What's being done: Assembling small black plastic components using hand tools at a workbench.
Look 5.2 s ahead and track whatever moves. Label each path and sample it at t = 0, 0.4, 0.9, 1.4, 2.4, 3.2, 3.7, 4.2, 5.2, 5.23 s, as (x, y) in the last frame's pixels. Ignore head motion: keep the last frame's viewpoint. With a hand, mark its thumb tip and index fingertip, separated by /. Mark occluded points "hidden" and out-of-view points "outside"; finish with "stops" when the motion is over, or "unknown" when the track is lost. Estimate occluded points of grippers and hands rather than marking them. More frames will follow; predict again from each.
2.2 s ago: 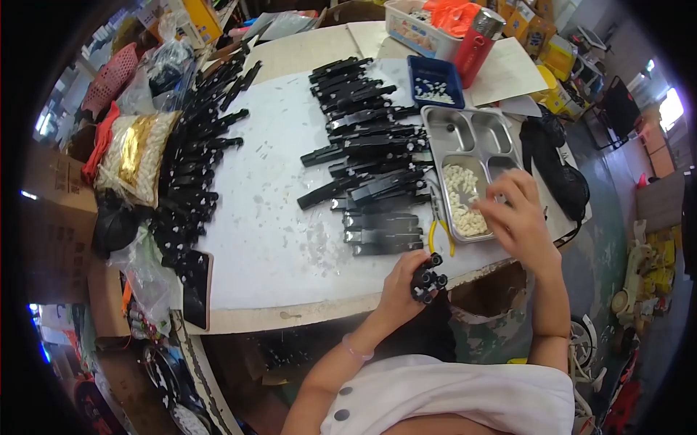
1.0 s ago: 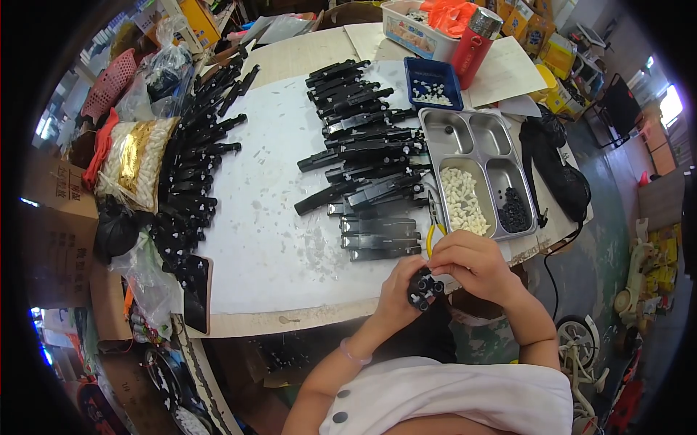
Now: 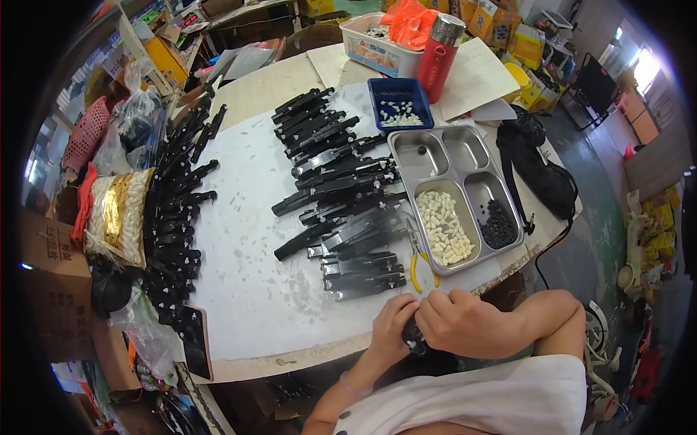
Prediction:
bundle of black plastic parts: (414, 335) (412, 321) (404, 315) (412, 313) (416, 319) (416, 319) (416, 319) (420, 325) stops
left hand: (424, 325)/(418, 301) (423, 322)/(414, 291) (419, 318)/(406, 290) (420, 317)/(410, 290) (425, 318)/(415, 294) stops
right hand: (440, 318)/(445, 314) (444, 303)/(444, 299) (428, 301)/(427, 290) (431, 229)/(426, 216) (453, 230)/(453, 226) (432, 334)/(433, 323) (443, 332)/(439, 324) (452, 336)/(462, 336) (431, 320)/(423, 311) (432, 323)/(422, 315)

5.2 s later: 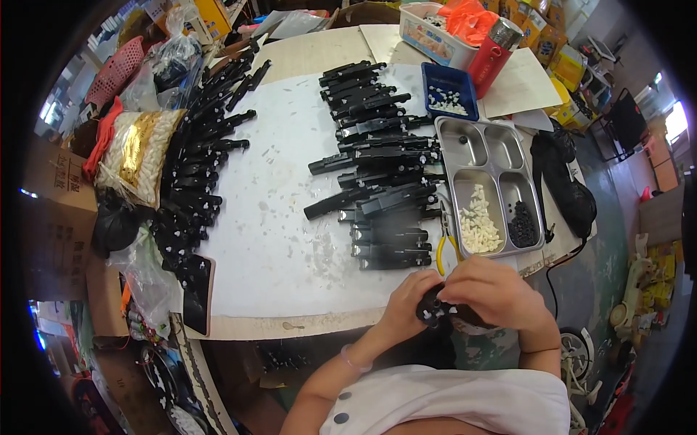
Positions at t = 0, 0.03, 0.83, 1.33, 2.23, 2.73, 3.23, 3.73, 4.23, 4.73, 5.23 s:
bundle of black plastic parts: (433, 308) (434, 308) (431, 308) (430, 309) (426, 301) (442, 289) (439, 280) (425, 276) (420, 271) (422, 282) (415, 279)
left hand: (440, 306)/(442, 278) (441, 306)/(442, 278) (441, 305)/(441, 276) (442, 304)/(441, 277) (437, 298)/(438, 272) (446, 297)/(439, 267) (444, 289)/(439, 262) (437, 286)/(427, 261) (433, 287)/(425, 258) (429, 295)/(424, 265) (431, 296)/(415, 261)
right hand: (456, 302)/(452, 290) (457, 305)/(450, 295) (457, 310)/(443, 298) (459, 314)/(446, 303) (453, 312)/(454, 297) (468, 210)/(473, 206) (472, 205)/(474, 201) (476, 269)/(475, 259) (440, 315)/(448, 311) (450, 326)/(454, 323) (436, 320)/(448, 315)

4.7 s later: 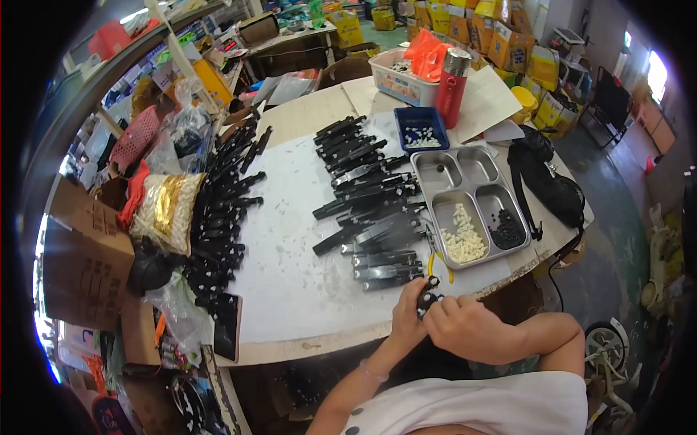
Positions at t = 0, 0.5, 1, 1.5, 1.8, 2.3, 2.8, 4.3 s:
bundle of black plastic parts: (427, 298) (420, 297) (355, 132) (367, 142) (364, 140) hidden hidden hidden
bundle of black plastic parts: hidden hidden hidden hidden hidden (274, 141) (275, 137) (260, 169)
left hand: (433, 307)/(422, 280) (435, 308)/(415, 279) (354, 146)/(352, 117) (382, 152)/(363, 130) (317, 129)/(313, 118) (274, 150)/(272, 151) (281, 145)/(280, 138) (262, 184)/(261, 167)
right hand: (444, 324)/(447, 321) (431, 320)/(442, 315) (438, 296)/(448, 301) (438, 297)/(453, 306) (443, 303)/(452, 305) (442, 283)/(450, 287) (443, 282)/(455, 289) (445, 297)/(460, 306)

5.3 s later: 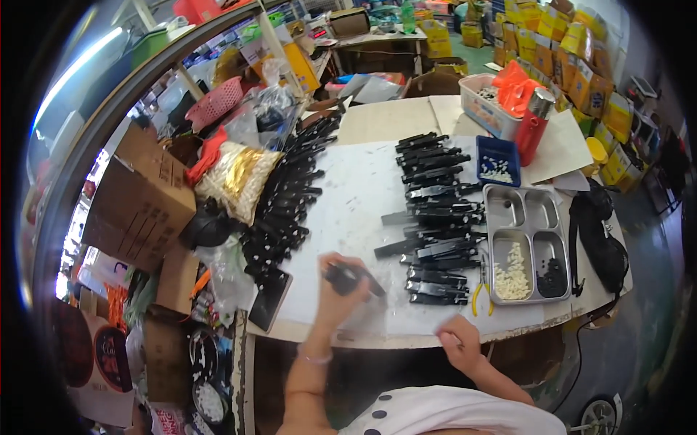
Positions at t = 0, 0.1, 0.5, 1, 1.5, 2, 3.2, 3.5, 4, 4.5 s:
bundle of black plastic parts: (351, 278) (373, 301) (389, 309) (386, 318) (430, 333) (448, 332) stops
left hand: (367, 280)/(343, 257) (390, 303)/(368, 281) (407, 314)/(383, 284) (406, 320)/(382, 297) (447, 332)/(438, 317) (464, 331)/(455, 313) stops
right hand: (439, 334)/(441, 329) (409, 327)/(408, 300) (387, 328)/(398, 285) (386, 338)/(397, 297) (549, 269)/(554, 265) (545, 265)/(550, 260) (484, 319)/(472, 316) (495, 304)/(484, 306) (547, 262)/(550, 259) (509, 297)/(513, 289)

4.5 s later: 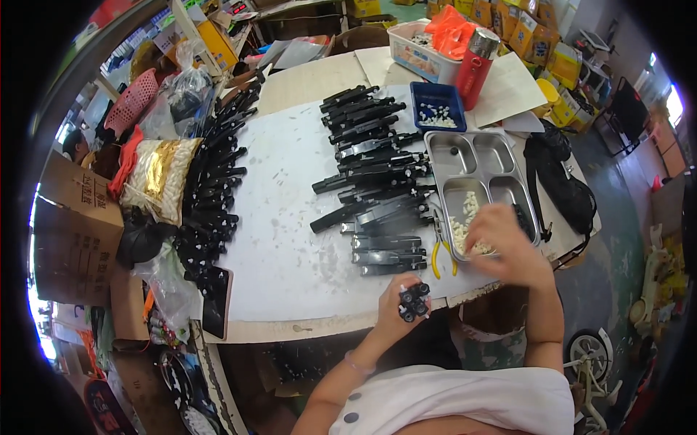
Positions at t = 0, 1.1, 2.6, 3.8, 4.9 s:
right hand: (476, 256)/(479, 246) (446, 304)/(433, 307) (506, 215)/(509, 210) (517, 226)/(515, 221) (506, 211)/(509, 208)

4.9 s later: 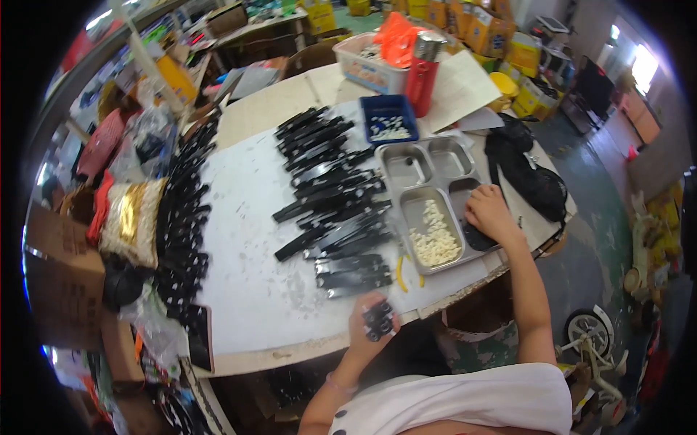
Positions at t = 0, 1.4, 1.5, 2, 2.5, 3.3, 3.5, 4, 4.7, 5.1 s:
bundle of black plastic parts: (378, 320) (391, 310) (389, 310) (387, 310) (387, 311) (381, 315) (381, 315) (381, 314) (390, 311) (383, 319)
left hand: (396, 315)/(379, 298) (410, 317)/(389, 290) (408, 316)/(388, 289) (401, 307)/(385, 291) (401, 309)/(384, 291) (397, 312)/(382, 296) (397, 315)/(380, 295) (397, 311)/(382, 294) (404, 310)/(385, 291) (405, 308)/(390, 288)
right hand: (469, 213)/(472, 209) (401, 310)/(381, 311) (400, 307)/(378, 311) (452, 214)/(450, 205) (428, 217)/(432, 212) (469, 218)/(470, 214) (464, 215)/(466, 211) (466, 215)/(468, 212) (469, 208)/(471, 203) (395, 331)/(387, 325)

